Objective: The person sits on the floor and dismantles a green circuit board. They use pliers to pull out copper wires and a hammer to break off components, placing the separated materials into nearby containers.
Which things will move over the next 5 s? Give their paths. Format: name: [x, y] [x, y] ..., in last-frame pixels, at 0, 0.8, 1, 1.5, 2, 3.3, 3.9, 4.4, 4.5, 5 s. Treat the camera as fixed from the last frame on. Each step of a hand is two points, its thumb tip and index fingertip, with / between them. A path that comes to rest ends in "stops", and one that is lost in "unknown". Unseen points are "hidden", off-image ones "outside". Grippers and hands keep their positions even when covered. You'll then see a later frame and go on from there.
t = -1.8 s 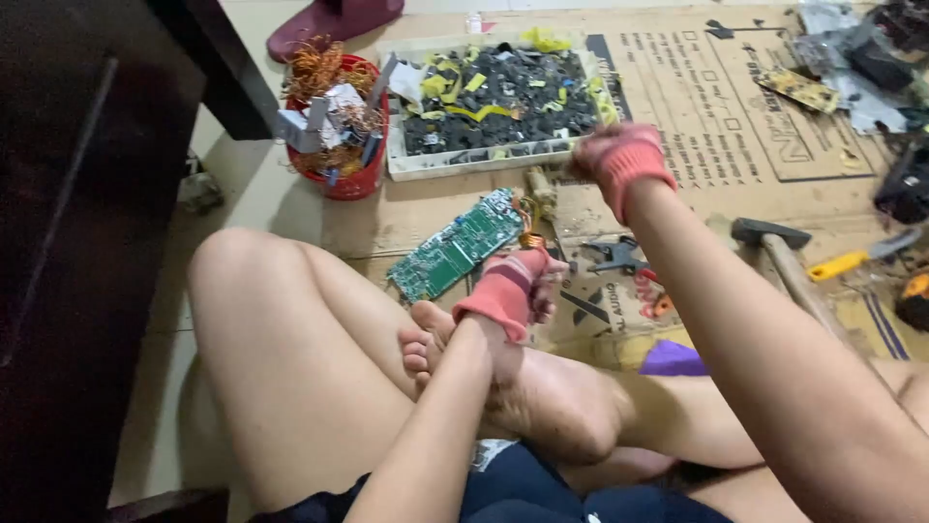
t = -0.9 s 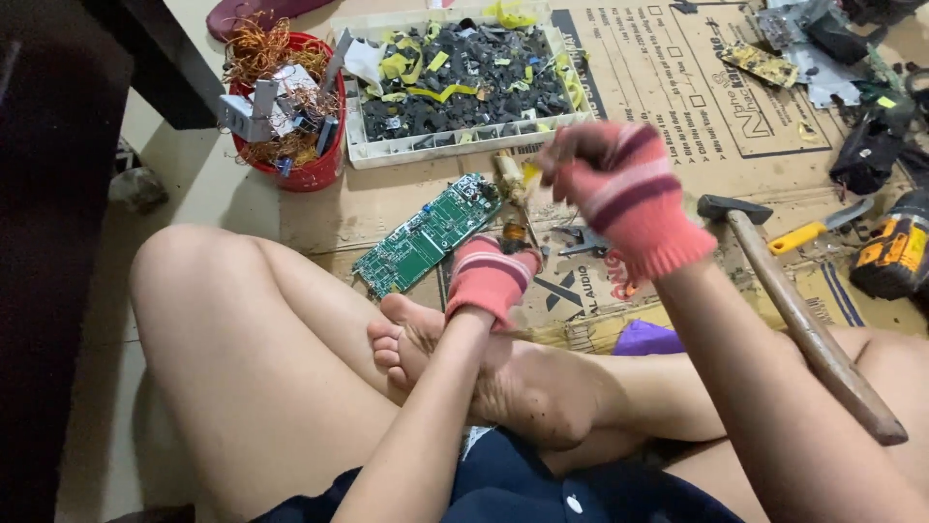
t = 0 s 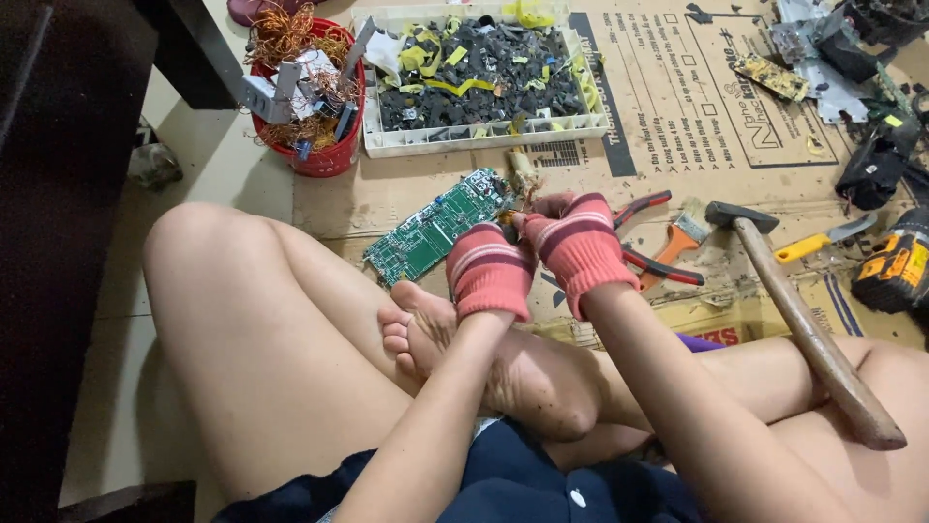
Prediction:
small black transformer with copper coil: [511, 222] [534, 234] [530, 231] [523, 229] [525, 229] [560, 245] [549, 253] [501, 250] [484, 246] [497, 259]
knife with yellow handle: [826, 238] [826, 238] [826, 238] [826, 238] [826, 238] [826, 238] [826, 238] [759, 278] [780, 262] hidden
strip of yellow tape: hidden [618, 141] [567, 98] hidden hidden hidden hidden hidden hidden hidden
left hand: [529, 245]/[505, 237] [513, 240]/[497, 223] [506, 237]/[493, 219] [515, 252]/[495, 212] [510, 241]/[496, 202] [548, 271]/[535, 211] [551, 241]/[556, 241] [494, 209]/[516, 235] [480, 190]/[495, 230] [495, 227]/[492, 231]
right hand: [536, 232]/[526, 221] [643, 138]/[635, 129] [564, 102]/[571, 85] [549, 221]/[535, 212] [547, 234]/[538, 220] [577, 263]/[566, 253] [772, 236]/[775, 253] [737, 239]/[730, 253] [754, 239]/[747, 253] [668, 242]/[662, 239]

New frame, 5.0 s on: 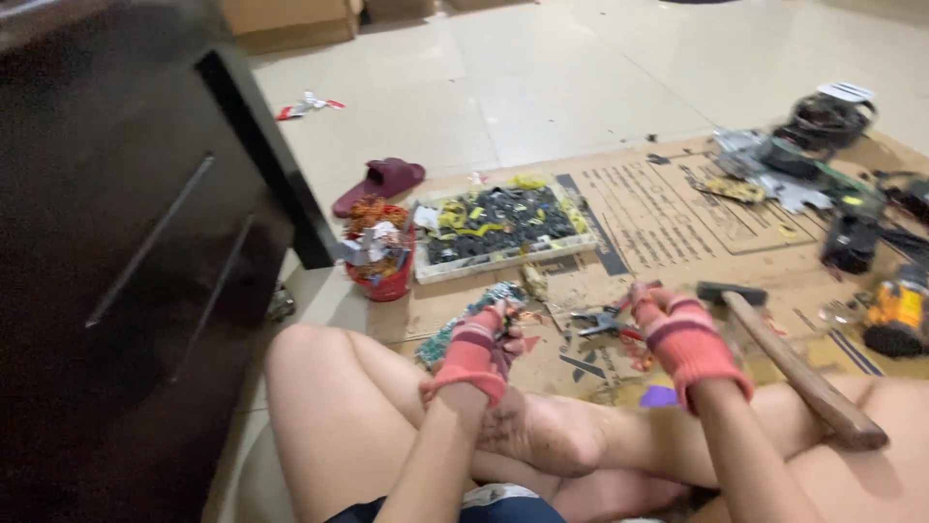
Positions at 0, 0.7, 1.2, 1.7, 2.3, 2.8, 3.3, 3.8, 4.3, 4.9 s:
small black transformer with copper coil: [507, 323] [509, 304] [485, 317] [484, 317] [485, 331] [498, 337] [510, 335] [519, 338] [528, 338] [526, 336]
knife with yellow handle: hidden hidden [502, 339] [501, 345] [515, 349] [525, 346] [533, 325] [637, 332] stops
left hand: [500, 299]/[501, 304] [464, 274]/[499, 263] [446, 278]/[476, 265] [435, 286]/[486, 272] [447, 305]/[479, 292] [466, 300]/[495, 301] [482, 299]/[505, 299] [511, 278]/[510, 312] [487, 313]/[515, 332] [518, 303]/[525, 325]
right hand: [628, 291]/[636, 297] [532, 313]/[532, 280] [520, 338]/[512, 302] [517, 347]/[507, 302] [518, 351]/[524, 313] [530, 358]/[526, 302] [537, 338]/[529, 313] [564, 325]/[556, 317] [570, 317]/[576, 320] [616, 319]/[620, 319]

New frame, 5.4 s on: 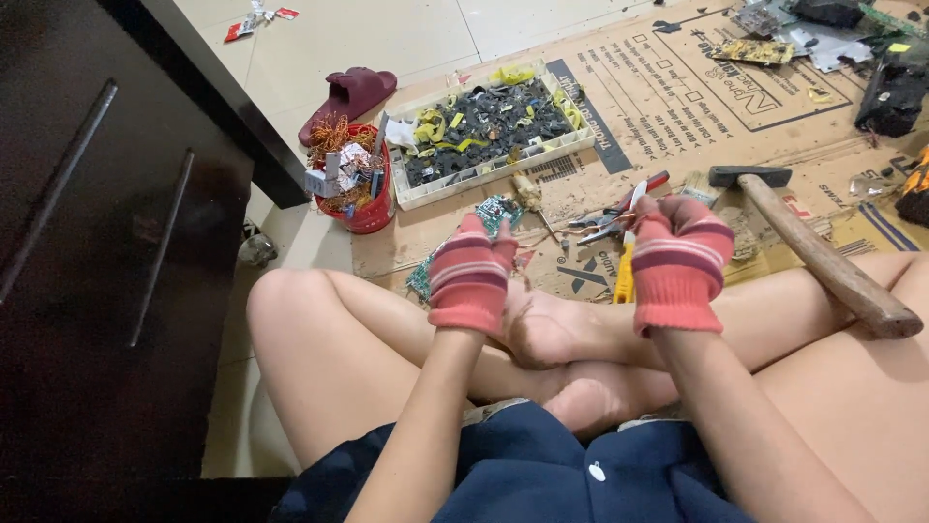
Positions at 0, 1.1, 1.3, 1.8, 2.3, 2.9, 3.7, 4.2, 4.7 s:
small black transformer with copper coil: hidden [494, 240] [490, 243] [472, 238] [455, 233] [450, 231] [487, 241] [471, 231] [490, 236]
strand of copper wire: [569, 237] [529, 251] [522, 258] [523, 256] [525, 232] [553, 220] [522, 237] [551, 226] [528, 222]
left hand: [502, 213]/[489, 236] [473, 204]/[481, 215] [475, 202]/[482, 214] [486, 206]/[492, 221] [435, 199]/[439, 216] [419, 200]/[428, 209] [462, 209]/[470, 210] [439, 199]/[441, 205] [456, 195]/[459, 198]
right hand: [638, 201]/[640, 205] [555, 260]/[546, 260] [552, 274]/[547, 277] [540, 252]/[542, 255] [581, 226]/[580, 233] [618, 224]/[612, 218] [536, 241]/[531, 250] [612, 199]/[636, 154] [548, 226]/[540, 226]

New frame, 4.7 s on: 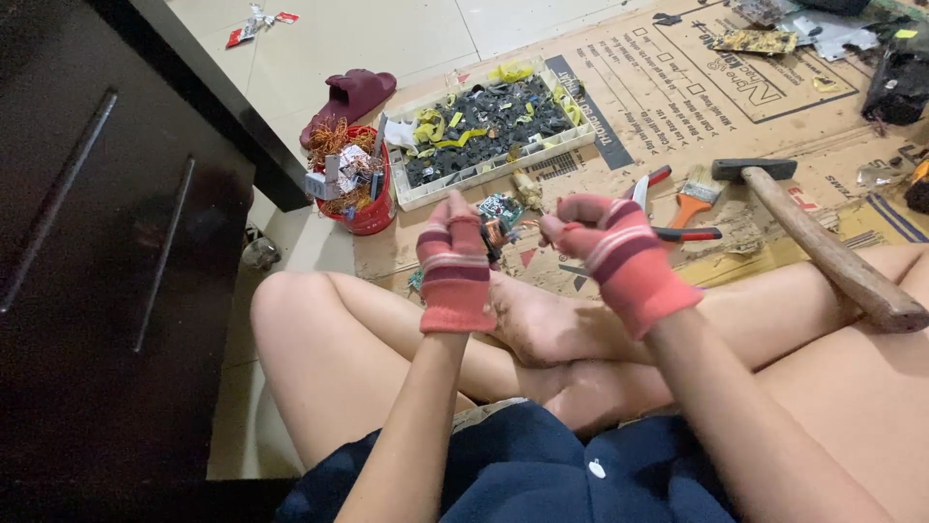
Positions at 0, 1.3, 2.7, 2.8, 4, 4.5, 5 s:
small black transformer with copper coil: [491, 237] [460, 233] [449, 248] [444, 250] [468, 253] [483, 248] [499, 248]
strand of copper wire: [528, 222] [566, 201] [559, 223] [555, 210] [505, 231] [519, 239] [538, 210]
left hand: [455, 196]/[459, 198] [454, 196]/[467, 203] [428, 226]/[434, 232] [417, 231]/[431, 240] [447, 222]/[464, 247] [465, 210]/[458, 227] [476, 204]/[499, 225]
right hand: [549, 227]/[541, 227] [647, 173]/[639, 162] [667, 191]/[661, 196] [652, 207]/[660, 196] [510, 249]/[517, 248] [526, 239]/[535, 246] [562, 187]/[554, 185]

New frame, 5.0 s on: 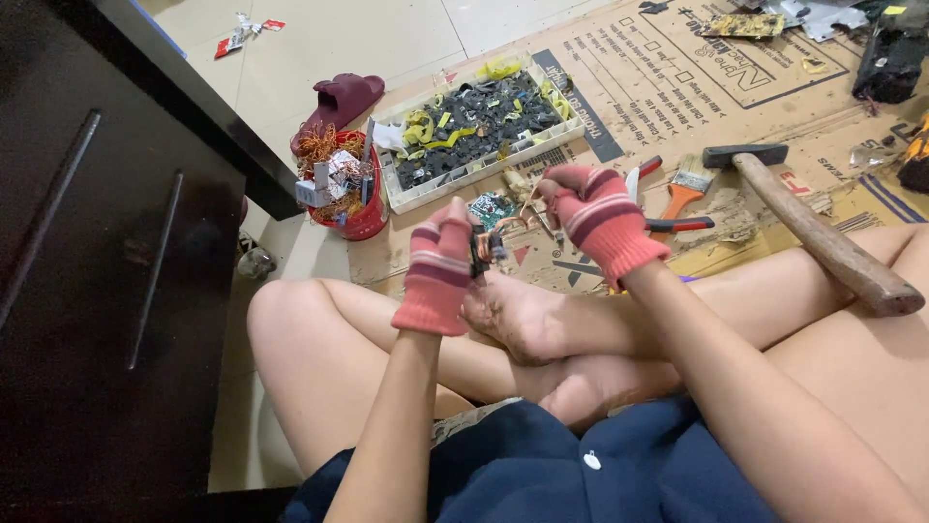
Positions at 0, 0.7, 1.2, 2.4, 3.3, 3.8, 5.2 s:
small black transformer with copper coil: [485, 247] [447, 238] [442, 232] [458, 247] [458, 253] [431, 234] [456, 237]
strand of copper wire: [523, 208] [479, 223] [469, 226] [471, 244] [492, 217] [472, 212] [500, 234]
left hand: [460, 204]/[485, 224] [415, 216]/[433, 232] [399, 207]/[410, 215] [407, 200]/[413, 211] [436, 203]/[446, 210] [380, 221]/[415, 224] [419, 190]/[421, 200]
right hand: [545, 184]/[538, 182] [500, 230]/[495, 228] [492, 249]/[488, 245] [483, 236]/[478, 236] [519, 214]/[512, 219] [481, 242]/[486, 211] [496, 222]/[488, 224]

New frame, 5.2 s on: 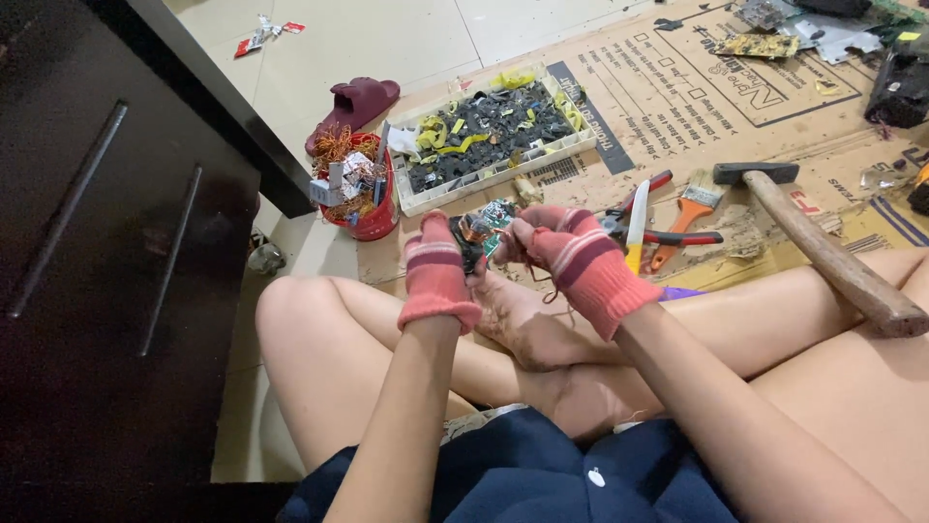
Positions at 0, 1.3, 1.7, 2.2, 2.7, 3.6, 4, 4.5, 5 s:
small black transformer with copper coil: [467, 241] [430, 229] [447, 237] [479, 238] [361, 260] [563, 185] [577, 190] [578, 191] [560, 198]
strand of copper wire: [511, 240] [491, 219] [490, 233] [505, 227] [538, 216] [595, 181] [601, 188] [560, 200] [551, 214]
left hand: [434, 194]/[433, 204] [416, 202]/[422, 205] [408, 207]/[416, 209] [455, 204]/[466, 218] [336, 253]/[353, 250] [530, 161]/[572, 181] [539, 186]/[545, 194] [556, 203]/[555, 192] [548, 222]/[547, 210]
right hand: [509, 227]/[500, 229] [522, 223]/[530, 230] [521, 234]/[509, 232] [521, 227]/[513, 216] [582, 198]/[579, 195] [621, 169]/[612, 177] [618, 176]/[616, 181] [597, 193]/[592, 201] [566, 223]/[556, 218]

